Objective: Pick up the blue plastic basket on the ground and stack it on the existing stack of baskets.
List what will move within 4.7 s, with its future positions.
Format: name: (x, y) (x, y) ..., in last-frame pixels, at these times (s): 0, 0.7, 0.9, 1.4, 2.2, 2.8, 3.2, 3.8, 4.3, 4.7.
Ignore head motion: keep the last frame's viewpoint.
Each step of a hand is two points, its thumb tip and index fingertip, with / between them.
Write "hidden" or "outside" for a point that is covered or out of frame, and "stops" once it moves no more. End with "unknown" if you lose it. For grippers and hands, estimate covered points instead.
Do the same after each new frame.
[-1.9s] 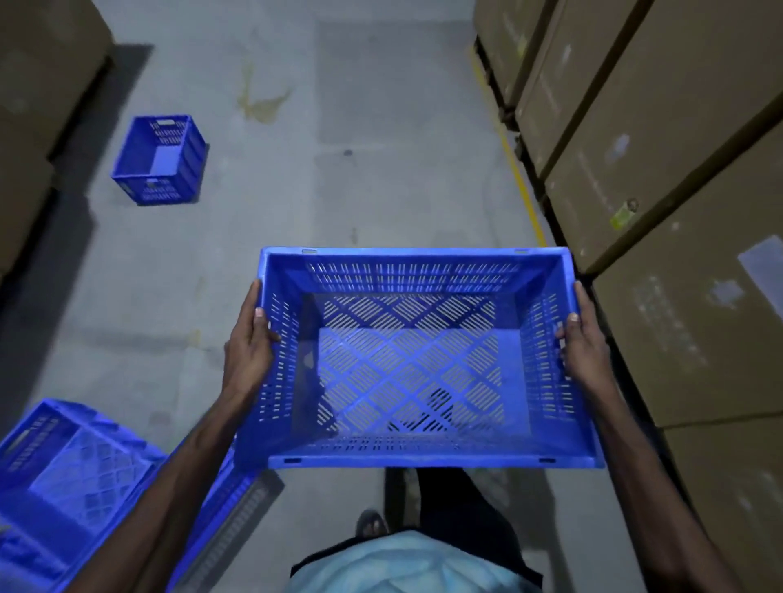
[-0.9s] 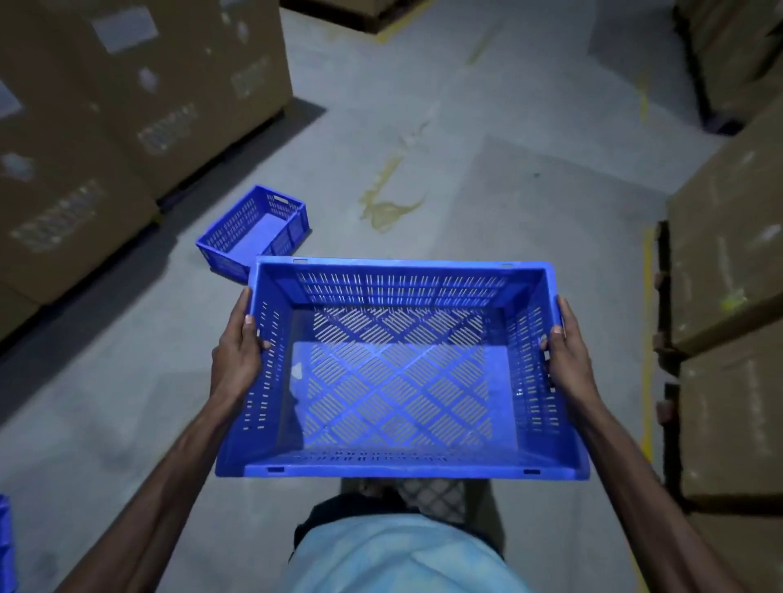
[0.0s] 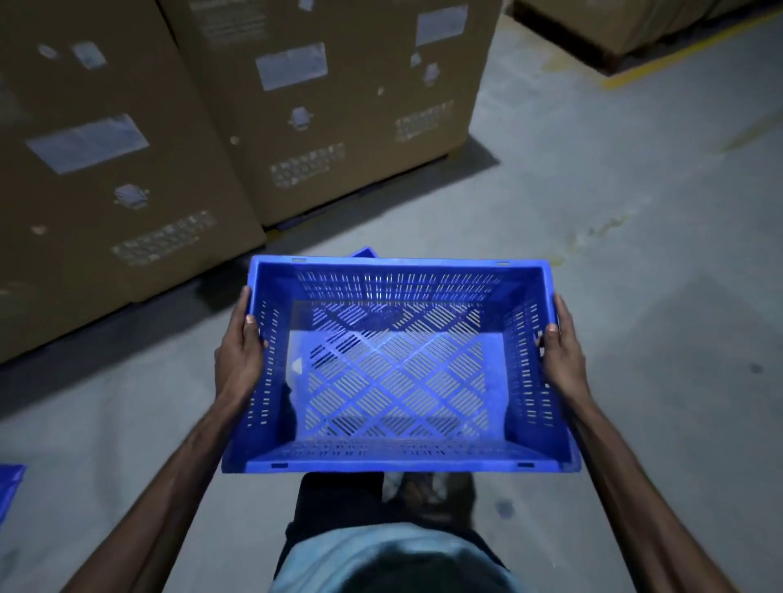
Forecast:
blue slotted plastic basket: (400, 366) (345, 227) (334, 235) (328, 265) (324, 242) (334, 249) (334, 249) (332, 266) stops
left hand: (251, 318)/(248, 288) (249, 230)/(238, 222) (258, 238)/(245, 235) (274, 273)/(260, 271) (322, 274)/(319, 279) (392, 301)/(393, 306) (377, 310)/(377, 313) (343, 300)/(330, 291) (340, 299)/(336, 299) (336, 302)/(333, 304)
right hand: (550, 329)/(555, 299) (420, 184)/(417, 170) (397, 197)/(395, 185) (373, 231)/(372, 223) (370, 233)/(373, 232) (427, 274)/(427, 277) (402, 282)/(403, 282) (362, 285)/(361, 278) (363, 287)/(368, 285) (362, 292)/(366, 290)

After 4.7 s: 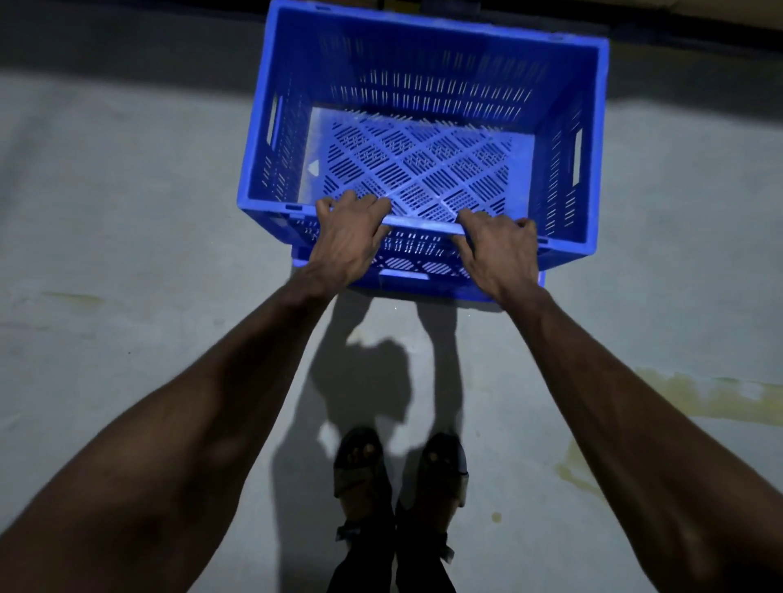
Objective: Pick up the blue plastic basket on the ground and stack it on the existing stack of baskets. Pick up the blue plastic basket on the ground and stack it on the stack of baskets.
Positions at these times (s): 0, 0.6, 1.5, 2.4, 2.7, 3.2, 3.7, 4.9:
blue slotted plastic basket: (423, 134) (434, 142) (462, 133) (458, 140) (454, 135) (436, 137) stops
left hand: (386, 217)/(378, 216) (399, 230)/(396, 232) (425, 219)/(426, 218) (425, 213)/(422, 213) (429, 232)/(435, 194) (498, 470)/(453, 344) unknown
right hand: (458, 234)/(471, 234) (469, 238)/(479, 238) (505, 222)/(512, 222) (496, 222)/(508, 221) (486, 231)/(503, 203) (650, 412)/(655, 301) unknown

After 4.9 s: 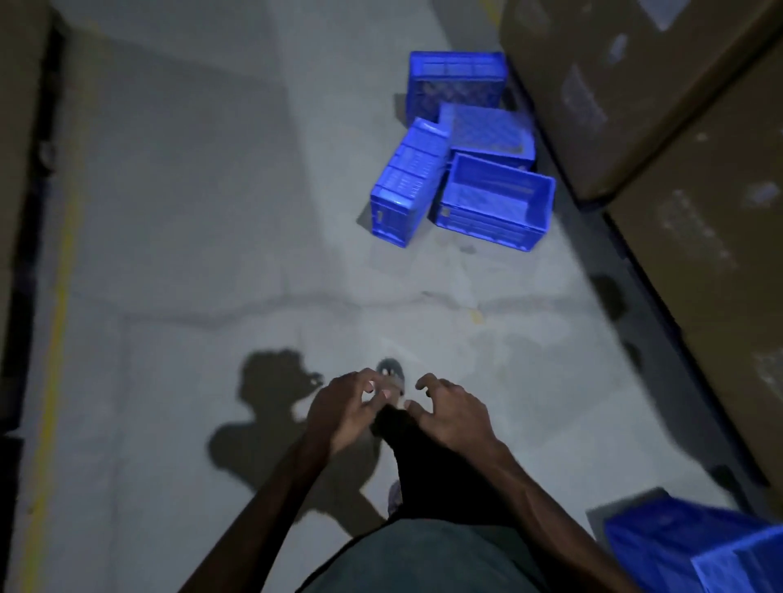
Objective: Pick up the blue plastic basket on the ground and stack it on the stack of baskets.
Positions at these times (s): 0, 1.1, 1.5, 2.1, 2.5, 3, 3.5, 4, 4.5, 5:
left hand: (385, 394)/(381, 387) (220, 3)/(224, 13) outside outside outside outside outside (495, 15)/(495, 19) (506, 54)/(518, 56) (481, 49)/(494, 52)
right hand: (408, 400)/(417, 385) (239, 11)/(254, 21) outside outside outside outside outside (441, 3)/(435, 11) (420, 54)/(415, 64) (408, 48)/(406, 55)

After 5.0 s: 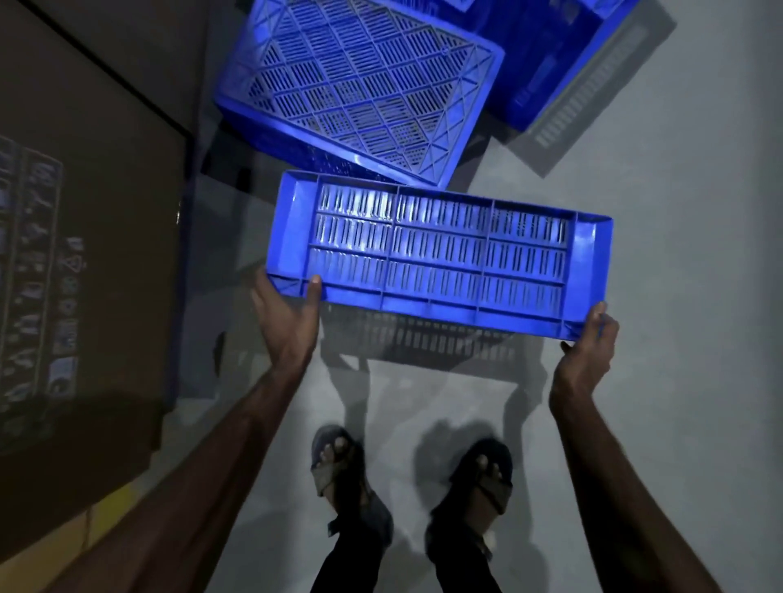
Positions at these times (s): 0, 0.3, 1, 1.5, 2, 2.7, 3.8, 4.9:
blue slotted plastic basket with stained base: (440, 256) (497, 274) (513, 298) (494, 325) (497, 323) (493, 318) (535, 386) hidden
left hand: (316, 279)/(272, 270) (373, 303)/(333, 294) (359, 283)/(361, 290) (419, 257)/(380, 243) (394, 283)/(367, 286) (400, 301)/(382, 271) (356, 331)/(350, 298) unknown
right hand: (601, 307)/(586, 313) (676, 318)/(649, 320) (746, 322)/(707, 317) (641, 266)/(642, 267) (652, 299)/(624, 314) (622, 328)/(641, 306) outside unknown

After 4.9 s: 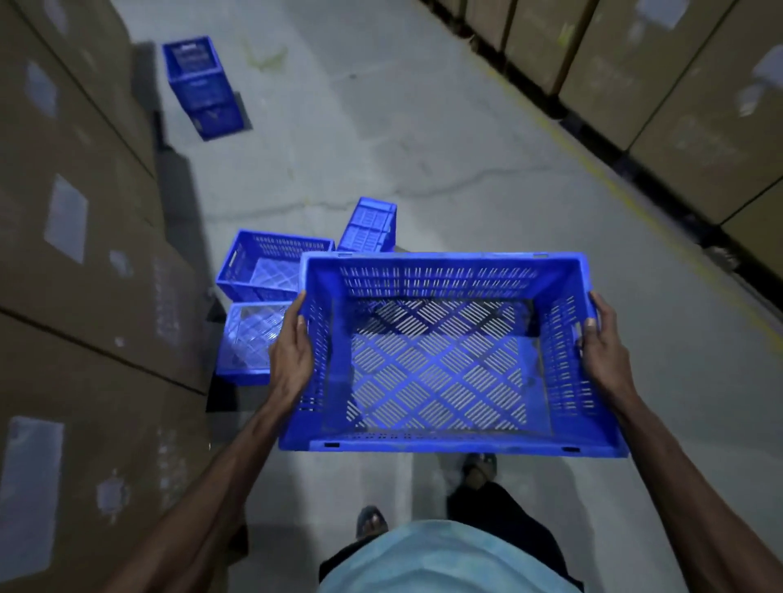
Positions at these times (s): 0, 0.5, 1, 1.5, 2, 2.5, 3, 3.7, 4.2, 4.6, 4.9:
blue slotted plastic basket with stained base: (449, 355) (574, 261) (584, 166) (556, 68) (517, 4) outside outside outside outside outside outside
left hand: (300, 320)/(302, 294) (441, 222)/(440, 205) (483, 143)/(479, 132) (472, 55)/(474, 45) outside outside outside outside outside outside outside
right hand: (591, 317)/(594, 293) (696, 231)/(695, 216) (679, 141)/(677, 128) (631, 51)/(629, 34) outside outside outside outside outside outside outside

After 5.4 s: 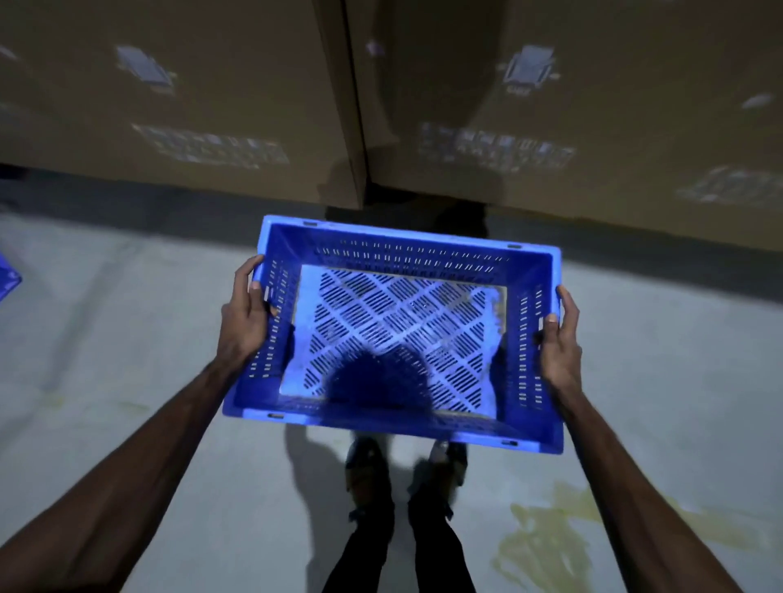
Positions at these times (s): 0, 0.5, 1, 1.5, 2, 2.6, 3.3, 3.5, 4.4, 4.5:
blue slotted plastic basket with stained base: (401, 334) (402, 322) (397, 329) (401, 344) (398, 350) (395, 338) (396, 353) (395, 359) (400, 354) (400, 352)
left hand: (255, 278)/(262, 258) (271, 277)/(274, 255) (282, 323)/(282, 312) (342, 447)/(344, 446) (350, 416)/(347, 391) (367, 405)/(344, 396) (366, 417)/(347, 402) (366, 424)/(346, 409) (361, 414)/(351, 399) (359, 412)/(349, 400)
right hand: (553, 311)/(560, 289) (546, 312)/(555, 290) (554, 348)/(577, 330) (456, 470)/(460, 450) (436, 428)/(447, 408) (402, 418)/(439, 422) (400, 436)/(439, 437) (397, 441)/(437, 444) (400, 435)/(437, 434) (402, 435)/(436, 433)

